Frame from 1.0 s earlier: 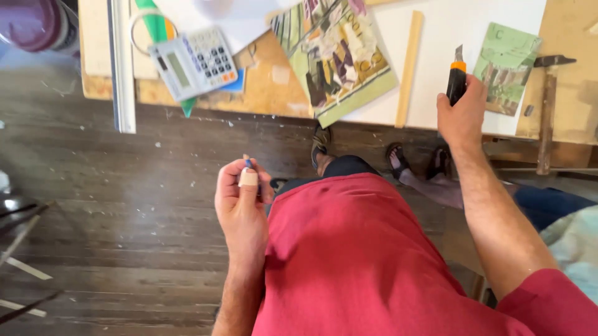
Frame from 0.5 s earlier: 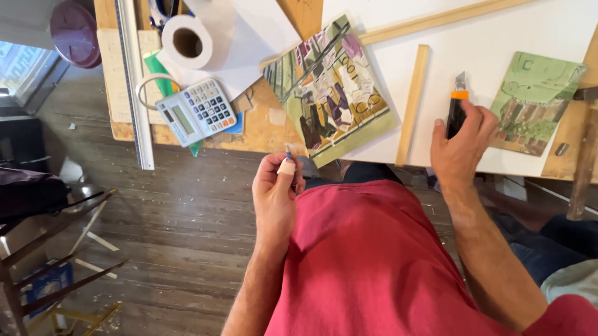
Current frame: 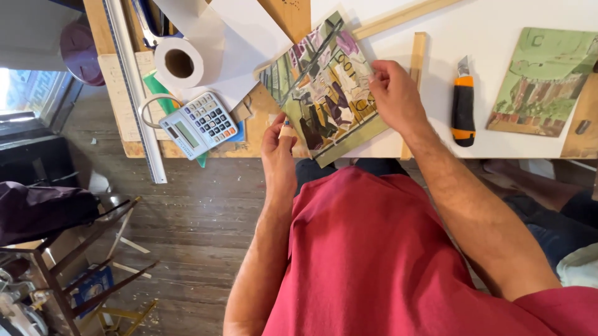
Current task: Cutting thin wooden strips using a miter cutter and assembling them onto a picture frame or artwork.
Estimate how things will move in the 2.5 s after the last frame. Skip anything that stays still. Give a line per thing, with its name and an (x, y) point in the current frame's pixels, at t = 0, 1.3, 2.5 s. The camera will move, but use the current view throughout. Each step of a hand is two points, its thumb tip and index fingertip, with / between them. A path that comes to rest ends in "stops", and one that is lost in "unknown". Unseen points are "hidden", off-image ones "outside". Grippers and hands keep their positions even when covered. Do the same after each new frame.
purple and green abstract painting: (325, 90) (344, 104) (329, 93)
left hand: (287, 130)/(291, 130) (273, 57)/(283, 49) (270, 105)/(262, 80)
right hand: (371, 76)/(373, 65) (388, 89)/(386, 88) (374, 75)/(381, 55)

